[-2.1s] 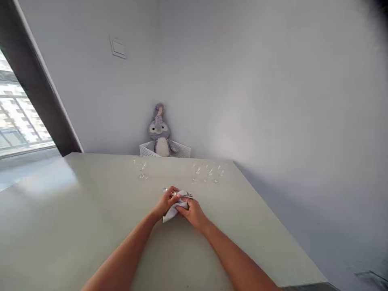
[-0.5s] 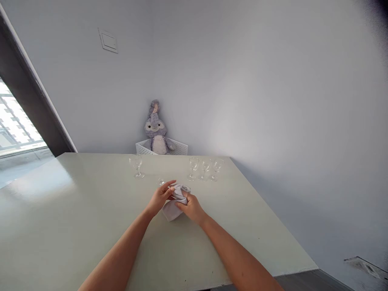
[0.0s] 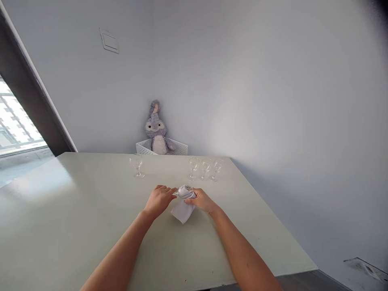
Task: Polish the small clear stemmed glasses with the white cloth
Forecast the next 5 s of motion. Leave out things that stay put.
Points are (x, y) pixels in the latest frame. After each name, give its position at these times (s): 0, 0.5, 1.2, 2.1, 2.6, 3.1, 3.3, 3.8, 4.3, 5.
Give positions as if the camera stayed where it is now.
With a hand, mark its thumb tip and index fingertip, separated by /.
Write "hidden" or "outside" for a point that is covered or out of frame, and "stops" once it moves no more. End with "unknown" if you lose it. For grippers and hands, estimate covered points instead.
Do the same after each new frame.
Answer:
white cloth: (183, 206) (183, 181) (186, 188) (180, 199) (173, 229) (173, 229) (173, 229) (173, 229) (172, 220) (176, 215)
small clear stemmed glass: (181, 192) (174, 184) (181, 186) (162, 186) (162, 183) (195, 177) (193, 179) (192, 175) stops
small clear stemmed glass: (137, 167) (137, 167) (137, 167) (137, 167) (137, 167) (137, 167) (137, 167) (137, 167) (137, 167) (149, 170)
left hand: (175, 196)/(178, 192) (167, 191)/(168, 192) (177, 192)/(177, 181) (166, 183)/(158, 180) (171, 188)/(154, 176) (179, 196)/(176, 183) (176, 195)/(175, 185) (166, 187)/(162, 182) (131, 176)/(133, 175) (145, 167)/(145, 167)
right hand: (186, 202)/(182, 197) (182, 197)/(178, 186) (192, 183)/(183, 184) (185, 190)/(180, 189) (177, 198)/(179, 198) (191, 187)/(190, 187) (193, 184)/(192, 184) (195, 187)/(194, 190) (177, 199)/(181, 203) (187, 190)/(188, 193)

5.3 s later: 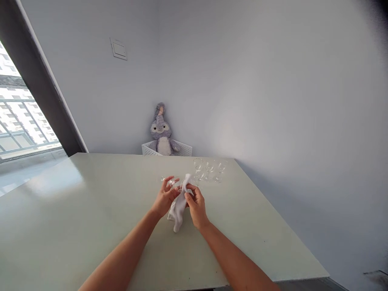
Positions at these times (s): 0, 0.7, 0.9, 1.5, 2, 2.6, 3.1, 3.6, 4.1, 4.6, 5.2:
white cloth: (179, 205) (172, 209) (173, 205) (176, 205) (177, 205) (185, 203) (185, 191) (191, 204) (181, 209) (182, 230) (173, 217)
small clear stemmed glass: (170, 183) (172, 188) (173, 191) (176, 188) (181, 191) (181, 190) (180, 190) (184, 194) (186, 187) (180, 192) (158, 185)
left hand: (176, 187)/(173, 179) (176, 191)/(177, 179) (173, 187)/(179, 186) (174, 192)/(178, 181) (172, 188)/(174, 183) (173, 194)/(176, 188) (176, 196)/(174, 199) (176, 198)/(179, 191) (180, 200)/(184, 187) (183, 201)/(183, 186) (166, 184)/(157, 181)
right hand: (187, 194)/(186, 188) (177, 204)/(175, 192) (176, 206)/(173, 197) (182, 198)/(179, 192) (181, 201)/(178, 194) (190, 195)/(187, 188) (180, 201)/(176, 190) (195, 187)/(192, 180) (185, 195)/(183, 188) (179, 206)/(175, 209) (174, 211)/(169, 203)

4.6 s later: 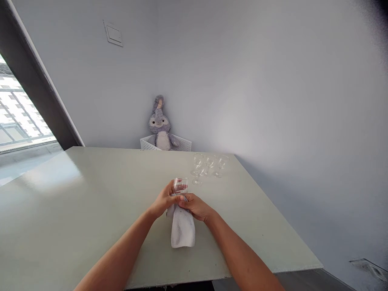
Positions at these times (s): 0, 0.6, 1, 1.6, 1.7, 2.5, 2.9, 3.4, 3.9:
white cloth: (182, 225) (173, 211) (176, 213) (175, 216) (175, 217) (182, 242) (182, 242) (182, 242) (178, 238)
small clear stemmed glass: (181, 188) (157, 180) (164, 182) (170, 184) (169, 183) (183, 192) (215, 170) (212, 170) (210, 171)
left hand: (183, 196)/(183, 181) (166, 179)/(156, 176) (168, 181)/(168, 181) (175, 187)/(163, 176) (176, 188)/(164, 176) (189, 201)/(178, 181) (179, 189)/(174, 178) (176, 186)/(173, 176) (170, 207)/(169, 207)
right hand: (179, 201)/(175, 203) (174, 206)/(169, 198) (177, 201)/(171, 194) unknown

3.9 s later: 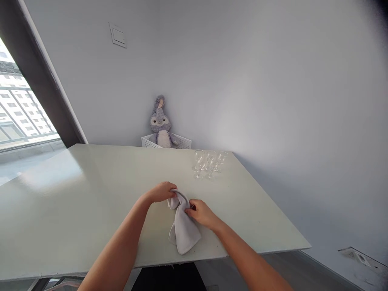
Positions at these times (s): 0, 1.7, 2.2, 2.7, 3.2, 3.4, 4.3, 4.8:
white cloth: (184, 222) (118, 190) (173, 214) (243, 214) (189, 218) stops
small clear stemmed glass: (198, 166) (198, 166) (198, 166) (198, 166) (198, 166) (198, 166) (171, 171) (157, 171)
small clear stemmed glass: (198, 158) (198, 158) (198, 158) (198, 158) (198, 158) (198, 158) (198, 159) (182, 161)
right hand: (187, 209)/(189, 212) (115, 203)/(119, 187) (181, 242)/(172, 222) (233, 213)/(235, 205) (192, 200)/(189, 192) (202, 179)/(204, 173) (195, 173)/(194, 165) (179, 173)/(178, 163)

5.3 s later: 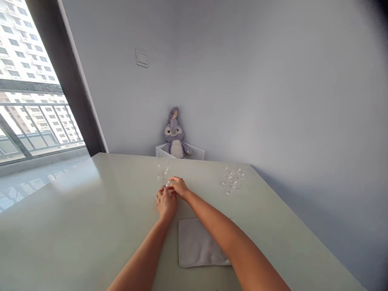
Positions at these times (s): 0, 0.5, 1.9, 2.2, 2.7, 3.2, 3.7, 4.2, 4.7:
small clear stemmed glass: (163, 181) (152, 178) stops
small clear stemmed glass: (230, 182) (230, 182) (230, 182) (199, 186) (180, 191) (153, 189) (154, 188) (161, 181) (160, 181)
small clear stemmed glass: (227, 174) (227, 174) (227, 174) (228, 175) (196, 177) (171, 176) (167, 173) stops
left hand: (172, 194)/(170, 188) (164, 190)/(159, 185) (183, 197)/(182, 190) (197, 195)/(191, 184) (179, 203)/(181, 198) (153, 199)/(154, 195) (155, 197)/(156, 194) (167, 188)/(169, 188) (165, 194)/(164, 185)
right hand: (171, 186)/(167, 181) (207, 201)/(203, 200) (219, 190)/(221, 183) (222, 181)/(226, 176) (191, 179)/(191, 178) (170, 178)/(169, 178) (167, 181)/(167, 176) (216, 191)/(215, 187) (235, 182)/(238, 177)

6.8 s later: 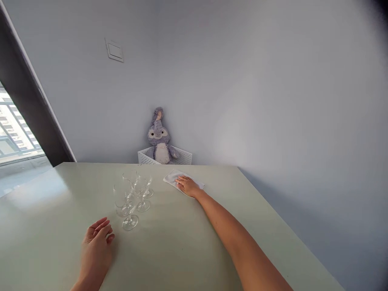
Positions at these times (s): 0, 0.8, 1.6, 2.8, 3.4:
white cloth: (181, 182) (247, 185) (191, 208) (283, 239) (227, 273)
left hand: (113, 226)/(108, 221) (111, 226)/(104, 223) (108, 228)/(99, 225) (111, 226)/(102, 224) (120, 218)/(127, 213)
right hand: (179, 185)/(176, 180) (241, 183)/(241, 180) (185, 216)/(185, 205) (276, 235)/(274, 225) (226, 276)/(217, 261)

